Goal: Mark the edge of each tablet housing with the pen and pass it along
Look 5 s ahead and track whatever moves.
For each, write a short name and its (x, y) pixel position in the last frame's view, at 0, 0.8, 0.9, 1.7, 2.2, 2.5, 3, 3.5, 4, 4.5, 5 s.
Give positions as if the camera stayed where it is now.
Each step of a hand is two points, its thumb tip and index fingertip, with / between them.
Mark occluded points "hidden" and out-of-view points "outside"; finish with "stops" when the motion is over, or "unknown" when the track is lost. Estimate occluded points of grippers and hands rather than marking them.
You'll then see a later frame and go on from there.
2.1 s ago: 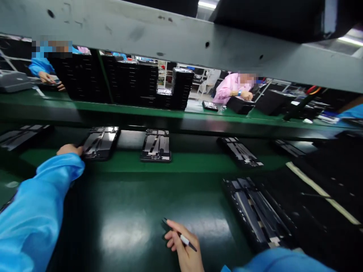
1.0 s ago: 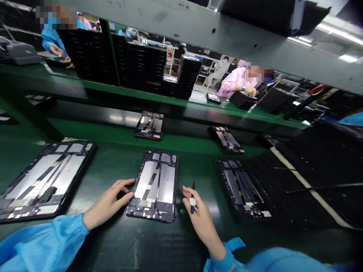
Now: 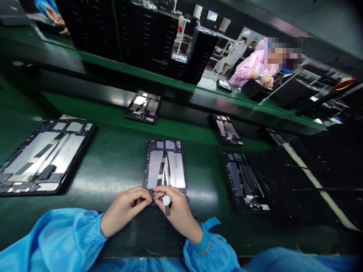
black pen-like tool with white band: (167, 202) (161, 204) (160, 204) (160, 204) (160, 204) (161, 204) (179, 209) (181, 210) (183, 211) (172, 215) (181, 203)
left hand: (149, 198)/(150, 205) (147, 203)/(148, 208) (141, 205)/(149, 205) (136, 206)/(148, 201) (137, 206)/(148, 202) (136, 208)/(148, 204) (138, 206)/(150, 202) (138, 206)/(151, 202) (133, 206)/(147, 205) (135, 206)/(147, 204) (139, 223)/(148, 221)
right hand: (157, 199)/(152, 191) (161, 202)/(148, 191) (162, 205)/(148, 191) (165, 208)/(149, 190) (165, 208)/(149, 190) (161, 205)/(149, 189) (169, 204)/(160, 196) (172, 205)/(166, 206) (171, 205)/(165, 205) (161, 214)/(155, 212) (166, 203)/(162, 206)

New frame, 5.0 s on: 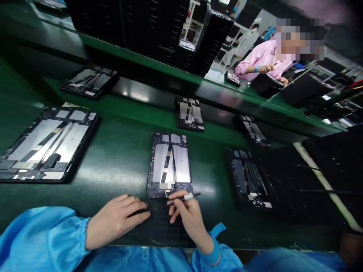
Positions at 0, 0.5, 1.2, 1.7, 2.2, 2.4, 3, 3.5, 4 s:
black pen-like tool with white band: (187, 197) (169, 204) (173, 173) (171, 172) (172, 172) (171, 173) (182, 182) stops
left hand: (144, 214)/(152, 212) (143, 225)/(152, 224) (142, 201)/(151, 198) (141, 200)/(151, 198) (141, 200)/(150, 198) (140, 198)/(154, 197) (141, 197)/(155, 196) (143, 198)/(157, 195) (152, 199)/(161, 194)
right hand: (172, 197)/(167, 199) (155, 208)/(158, 212) (158, 176)/(165, 180) (155, 177)/(162, 182) (156, 177)/(162, 182) (155, 177)/(161, 182) (170, 182)/(173, 186) stops

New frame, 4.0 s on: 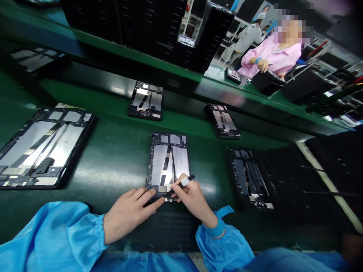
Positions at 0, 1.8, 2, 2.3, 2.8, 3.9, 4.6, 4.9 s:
black pen-like tool with white band: (182, 184) (203, 179) (204, 182) (194, 198) (172, 208) (166, 204) (184, 209) (180, 211)
black tablet housing with silver interior: (169, 165) (171, 102) stops
black tablet housing with silver interior: (146, 100) (144, 144) (163, 167) (165, 172) (169, 167) stops
left hand: (150, 204)/(160, 198) (131, 132)/(126, 133) (150, 162)/(143, 158) (135, 203)/(143, 183) (150, 199)/(148, 201) (138, 205)/(153, 200) stops
right hand: (168, 184)/(174, 189) (198, 169)/(192, 158) (200, 173)/(193, 164) (182, 208)/(187, 182) (164, 201)/(157, 192) (159, 197)/(151, 189) (169, 202)/(162, 191) (168, 208)/(163, 204)

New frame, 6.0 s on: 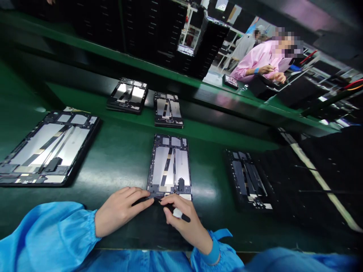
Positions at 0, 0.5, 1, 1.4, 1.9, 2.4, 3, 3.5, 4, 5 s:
black pen-like tool with white band: (176, 213) (173, 210) (175, 208) (174, 176) (170, 174) (169, 175) (169, 176) (183, 184) (183, 184) (186, 183)
left hand: (141, 204)/(152, 200) (136, 226)/(149, 228) (136, 227)/(148, 231) (141, 204)/(151, 202) (140, 203)/(150, 202) (142, 204)/(151, 202) (139, 204)/(152, 202) (140, 203)/(154, 200) (139, 201)/(155, 199) (144, 199)/(156, 198)
right hand: (164, 210)/(160, 208) (156, 213)/(159, 215) (162, 206)/(165, 212) (157, 181)/(165, 183) (153, 181)/(162, 183) (156, 182)/(161, 184) (157, 182)/(161, 185) (172, 186)/(174, 190) (172, 185)/(174, 190) (172, 182)/(178, 189)

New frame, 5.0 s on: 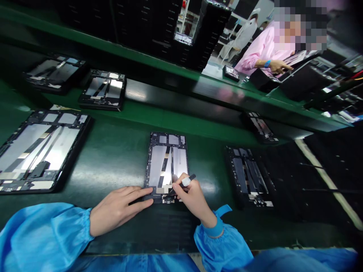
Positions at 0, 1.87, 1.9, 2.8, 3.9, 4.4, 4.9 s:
black pen-like tool with white band: (184, 184) (202, 177) (201, 180) (176, 213) (160, 204) (160, 206) (180, 211)
black tablet housing with silver interior: (167, 166) (91, 91) stops
black tablet housing with silver interior: (104, 89) (159, 162) (160, 163) (167, 168) stops
right hand: (170, 183)/(176, 190) (195, 170)/(190, 160) (192, 174)/(190, 162) (167, 202)/(160, 193) (167, 204)/(147, 193) (166, 204)/(147, 193) (167, 205)/(160, 200)

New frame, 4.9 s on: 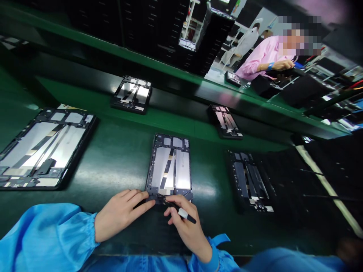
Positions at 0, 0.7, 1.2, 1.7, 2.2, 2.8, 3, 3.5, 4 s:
black pen-like tool with white band: (182, 213) (184, 215) (177, 218) (175, 212) (176, 213) (173, 178) (173, 178) (173, 180) (183, 185)
left hand: (141, 205)/(154, 200) (138, 206)/(151, 202) (136, 211)/(149, 206) (140, 236)/(150, 235) (140, 237)/(150, 237) (139, 205)/(149, 203) (138, 205)/(149, 202) (138, 205)/(149, 202) (137, 204)/(152, 202)
right hand: (169, 207)/(162, 201) (171, 209)/(165, 206) (164, 214)/(161, 210) (158, 217)/(161, 218) (163, 211)/(166, 216) (156, 184)/(164, 186) (157, 184)/(164, 186) (157, 184)/(162, 187) (169, 185)/(173, 189)

